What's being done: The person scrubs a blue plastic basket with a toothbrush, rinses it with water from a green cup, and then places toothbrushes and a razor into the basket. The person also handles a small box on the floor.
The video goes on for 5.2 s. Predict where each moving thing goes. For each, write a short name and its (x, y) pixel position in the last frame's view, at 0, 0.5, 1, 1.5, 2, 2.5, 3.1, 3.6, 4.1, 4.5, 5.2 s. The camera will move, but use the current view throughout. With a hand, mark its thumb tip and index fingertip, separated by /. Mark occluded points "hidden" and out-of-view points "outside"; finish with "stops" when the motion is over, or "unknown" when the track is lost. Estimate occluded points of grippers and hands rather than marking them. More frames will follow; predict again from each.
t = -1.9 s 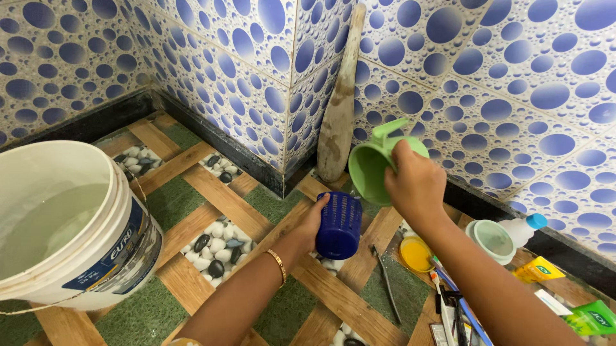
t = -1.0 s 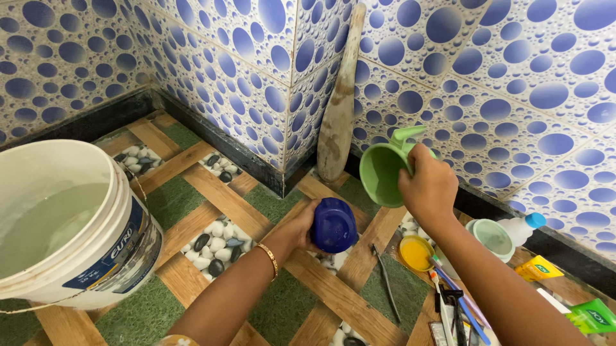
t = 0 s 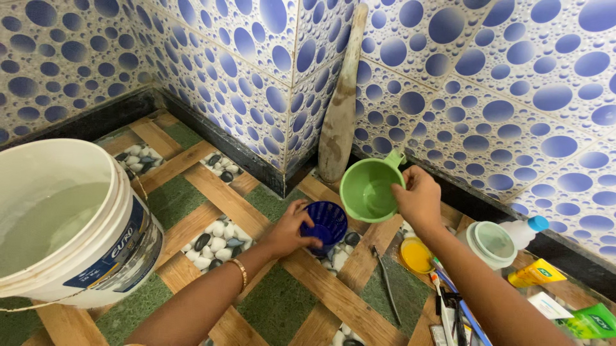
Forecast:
blue plastic basket: (324, 225) (320, 237) (320, 237) (320, 237) (320, 237) (320, 237) (320, 237) (320, 237) (320, 237) (320, 237) (359, 266)
green plastic mug: (372, 189) (322, 177) (201, 157) (63, 181) (67, 208) (76, 224) (58, 239) stops
left hand: (318, 242)/(308, 227) (290, 189)/(292, 186) (130, 177)/(136, 165) outside outside outside (226, 161)/(227, 139) (370, 204)/(375, 178) (424, 240)/(431, 209) (384, 266)/(384, 217) (377, 292)/(381, 246)
right hand: (395, 185)/(402, 185) (336, 176)/(341, 175) (205, 163)/(210, 154) (29, 187)/(44, 179) (51, 205)/(47, 192) (56, 214)/(43, 193) (285, 188)/(294, 152) (423, 232)/(444, 199) (472, 259)/(491, 231) (492, 295)/(496, 271) (461, 329)/(465, 320)

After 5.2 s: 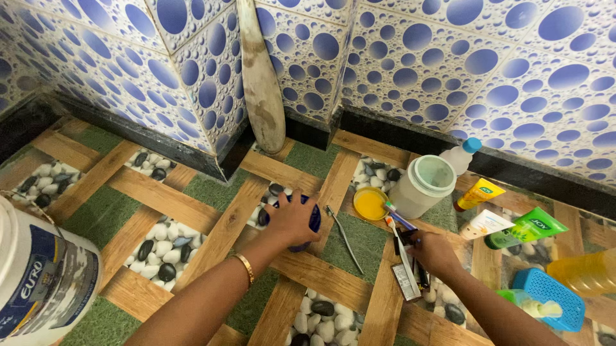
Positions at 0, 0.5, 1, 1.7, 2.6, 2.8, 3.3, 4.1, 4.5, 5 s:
white and orange toothbrush: (401, 250) (392, 245) (386, 240) (334, 201) (284, 184) (288, 192) (292, 209) (300, 210) stops
black razor: (421, 271) (398, 248) (394, 247) (349, 237) (309, 187) (309, 189) (308, 205) (312, 207) stops
blue toothbrush: (402, 222) (402, 222) (402, 222) (402, 222) (402, 222) (402, 222) (402, 222) (402, 222) (402, 222) (432, 214)
purple toothbrush with green bristles: (400, 217) (400, 217) (400, 217) (400, 217) (400, 217) (400, 217) (400, 217) (400, 217) (400, 217) (421, 217)
left hand: (319, 243)/(317, 197) (326, 224)/(314, 195) (320, 218)/(319, 199) (341, 198)/(337, 191) (290, 177)/(287, 175) (294, 186)/(289, 183) (296, 200)/(291, 194) (353, 200)/(351, 193) (391, 227)/(394, 217) (400, 243)/(400, 234)
right hand: (410, 253)/(414, 244) (394, 264)/(403, 249) (390, 260)/(396, 253) (340, 211)/(338, 200) (308, 191)/(310, 172) (307, 199)/(307, 176) (306, 212)/(305, 182) (399, 225)/(400, 206) (429, 239)/(432, 224) (424, 250)/(427, 237)

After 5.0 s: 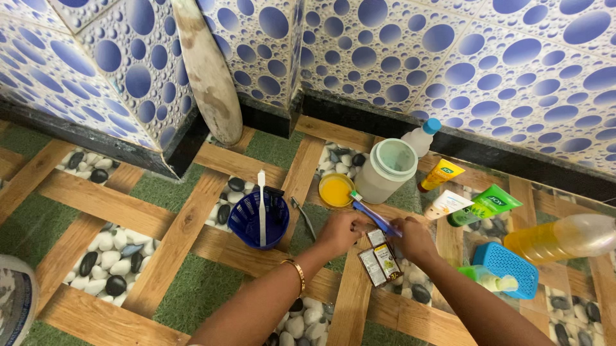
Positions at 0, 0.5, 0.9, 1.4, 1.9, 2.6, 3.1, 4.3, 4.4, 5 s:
blue toothbrush: (376, 219) (372, 221) (354, 210) (304, 186) (235, 179) (224, 197) (228, 202) (240, 201) stops
purple toothbrush with green bristles: (375, 212) (372, 214) (358, 199) (315, 171) (262, 167) (252, 206) (252, 208) (244, 192) (254, 192) (254, 192)
left hand: (363, 234)/(363, 224) (363, 236)/(359, 228) (358, 209)/(351, 194) (315, 177)/(315, 169) (254, 173)/(258, 160) (239, 198)/(238, 192) (239, 199)/(237, 196) (255, 193)/(252, 191) (272, 194)/(268, 193) (352, 237)/(351, 232)
right hand: (389, 238)/(392, 224) (383, 239)/(388, 235) (358, 224)/(361, 217) (315, 195)/(317, 187) (261, 186)/(263, 179) (253, 214)/(265, 209) (258, 212)/(261, 202) (354, 220)/(356, 211) (363, 225)/(364, 218) (385, 259)/(391, 246)

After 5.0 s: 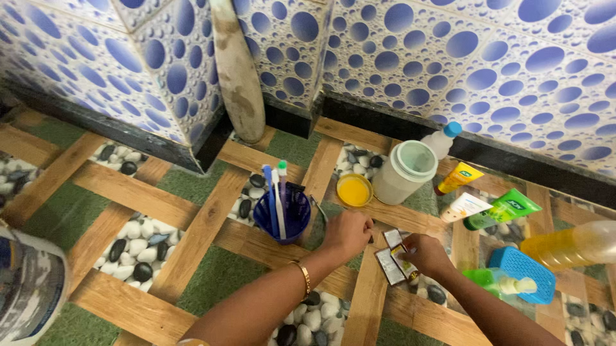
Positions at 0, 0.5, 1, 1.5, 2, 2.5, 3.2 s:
black razor: (371, 236) (368, 223) (366, 221) (366, 224) (366, 227) (330, 184) (307, 182)
small brown and white sachet packets: (400, 254) (397, 253) (397, 248) (401, 251) (401, 230) (359, 206) (313, 197)
left hand: (371, 232)/(369, 227) (364, 235)/(379, 223) (369, 241)/(369, 220) (366, 253)/(362, 236) (374, 229)/(373, 228) (343, 186)/(339, 181) (316, 182)/(299, 190)
right hand: (400, 257)/(406, 245) (399, 257)/(408, 249) (393, 259)/(406, 243) (396, 253)/(408, 254) (401, 225)/(402, 231) (372, 200)/(367, 211) (315, 189)/(307, 198)

